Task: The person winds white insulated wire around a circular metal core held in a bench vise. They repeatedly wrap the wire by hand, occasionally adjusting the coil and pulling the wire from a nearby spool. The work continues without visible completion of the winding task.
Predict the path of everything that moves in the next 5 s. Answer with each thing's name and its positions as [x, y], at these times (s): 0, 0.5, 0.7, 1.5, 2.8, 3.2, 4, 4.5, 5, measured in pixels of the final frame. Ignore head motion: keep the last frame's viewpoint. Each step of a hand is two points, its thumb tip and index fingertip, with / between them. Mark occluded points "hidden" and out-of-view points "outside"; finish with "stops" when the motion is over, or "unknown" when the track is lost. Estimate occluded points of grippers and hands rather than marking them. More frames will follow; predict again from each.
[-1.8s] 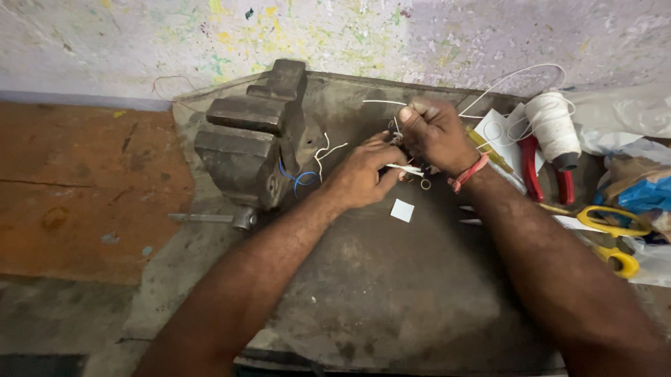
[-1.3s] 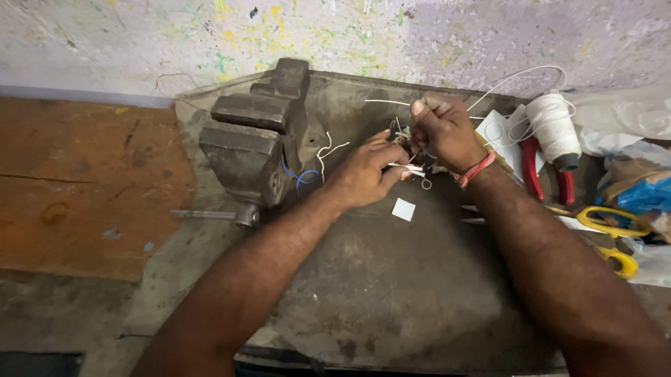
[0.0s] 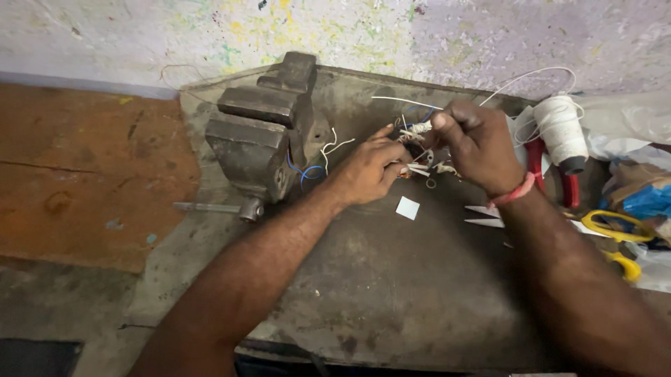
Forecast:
length of white binding cord: [424, 154] [460, 171] [452, 177] [447, 180] [455, 180] [456, 179] [458, 179] [462, 173] [434, 185]
left hand: [403, 168]/[405, 165] [405, 168]/[408, 161] [406, 168]/[408, 162] [414, 174]/[411, 169] [405, 169]/[409, 166] [411, 172]/[409, 165] [406, 170]/[410, 163] [389, 180]/[410, 163] [403, 200]/[408, 193]
right hand: [433, 117]/[437, 133] [402, 185]/[406, 188] [394, 200]/[400, 198] [385, 214]/[396, 210] [395, 209]/[397, 204] [394, 206]/[401, 199] [386, 217]/[398, 210] [390, 214]/[398, 204] [451, 179]/[458, 171]

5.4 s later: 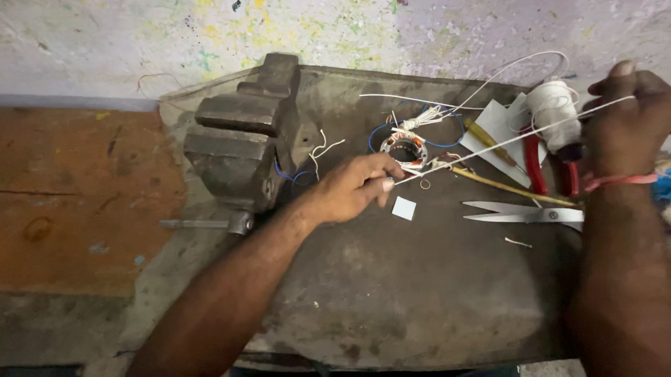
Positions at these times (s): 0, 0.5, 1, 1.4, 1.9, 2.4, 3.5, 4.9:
length of white binding cord: [503, 143] [406, 155] [417, 173] [445, 179] [440, 171] [427, 203] [393, 200] [399, 238]
left hand: [388, 184]/[398, 178] [381, 160]/[388, 190] [395, 182]/[390, 201] [390, 192]/[388, 196] [390, 198]/[389, 195] [397, 189]/[395, 188] [385, 170]/[389, 181] [392, 189]/[388, 197]
right hand: [624, 71]/[599, 93] [412, 209]/[387, 189] [418, 245]/[381, 224] [442, 183]/[432, 161] [522, 115]/[525, 117] [461, 151]/[455, 140] [391, 293]/[365, 293] [412, 168]/[410, 160]

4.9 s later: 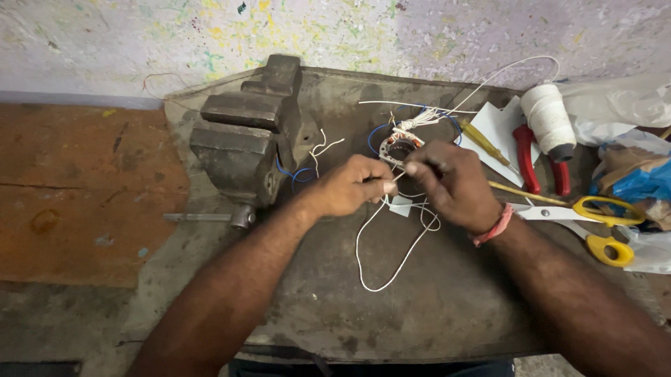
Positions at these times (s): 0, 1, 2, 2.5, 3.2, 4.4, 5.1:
length of white binding cord: [398, 236] [388, 235] [384, 234] [384, 233] [385, 235] [412, 214] [420, 199]
left hand: [392, 189]/[388, 196] [380, 187]/[375, 190] [381, 180]/[375, 182] [386, 181]/[381, 180] [394, 179]/[394, 175] [393, 181]/[394, 177] [390, 183]/[391, 178]
right hand: [412, 168]/[410, 160] [416, 220]/[406, 211] [415, 213]/[407, 208] [413, 212]/[401, 205] [416, 217]/[401, 207] [429, 134]/[431, 122] [423, 163]/[411, 156]

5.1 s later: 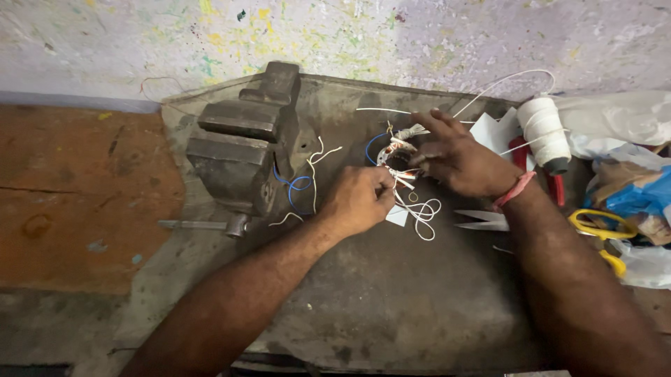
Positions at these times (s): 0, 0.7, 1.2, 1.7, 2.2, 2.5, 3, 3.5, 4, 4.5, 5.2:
length of white binding cord: [419, 208] [421, 208] [419, 199] [417, 203] [466, 147] [492, 165] [415, 188] [419, 179] [415, 189] [438, 172] [399, 198]
left hand: [390, 191]/[391, 187] [389, 192]/[391, 189] [390, 189]/[391, 184] [392, 191]/[391, 186] [392, 191]/[392, 187] [395, 193]/[393, 189] [390, 180]/[398, 162] [394, 177]/[395, 169] [390, 175]/[394, 172] [393, 177]/[396, 170] [398, 174]/[397, 170]
right hand: [423, 172]/[411, 165] [418, 165]/[415, 160] [558, 102]/[564, 78] [417, 171]/[413, 168] [576, 101]/[575, 90] [412, 191]/[403, 176] [418, 173]/[415, 172] [417, 165]/[420, 167] [412, 180]/[414, 179] [403, 220]/[405, 210] [433, 172]/[418, 155]

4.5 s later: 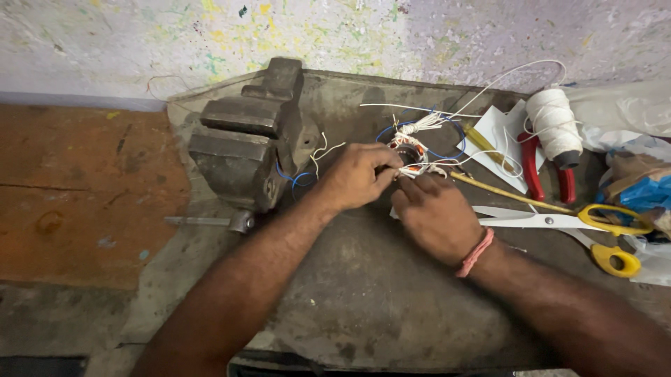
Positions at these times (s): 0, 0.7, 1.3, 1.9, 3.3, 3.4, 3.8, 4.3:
length of white binding cord: [440, 164] [401, 192] [401, 192] [409, 161] [498, 160] [498, 158] [494, 158] [462, 173]
right hand: [405, 214]/[407, 204] [435, 165]/[420, 148] [426, 156]/[426, 156] [422, 162]/[409, 155] [419, 126]/[417, 143] [418, 128]/[418, 144] [415, 145]/[414, 167] [385, 218]/[391, 215]

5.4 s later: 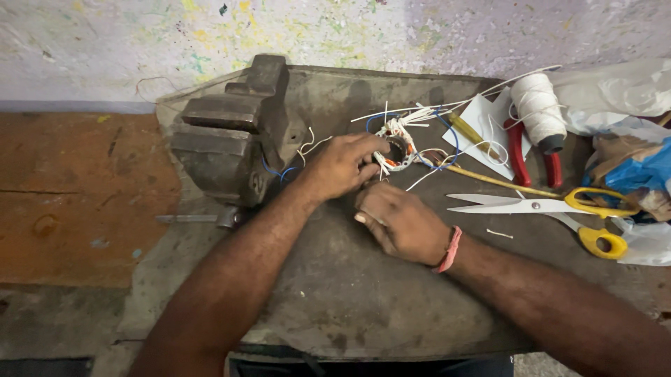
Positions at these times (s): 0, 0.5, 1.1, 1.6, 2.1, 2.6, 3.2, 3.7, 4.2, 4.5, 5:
length of white binding cord: [440, 165] [459, 153] [404, 157] [407, 157] [411, 152] [384, 174] [441, 170] [437, 173] [434, 173] [449, 165] [454, 174]
left hand: [375, 168]/[385, 148] [368, 173]/[367, 163] [383, 183]/[398, 169] [378, 169]/[379, 162] [377, 164]/[380, 139] [380, 162]/[382, 131] [385, 173]/[390, 127] [389, 171]/[390, 132] [363, 184]/[389, 175] [374, 201]/[396, 189] [378, 228]/[388, 217]
right hand: [360, 220]/[358, 207] [383, 191]/[386, 191] [416, 147]/[407, 151] [423, 144]/[413, 153] [433, 135]/[423, 148] [387, 187]/[387, 193] [373, 214]/[384, 207] [366, 224]/[373, 214] [372, 232]/[370, 223] [399, 227]/[395, 223] [541, 89]/[553, 96]

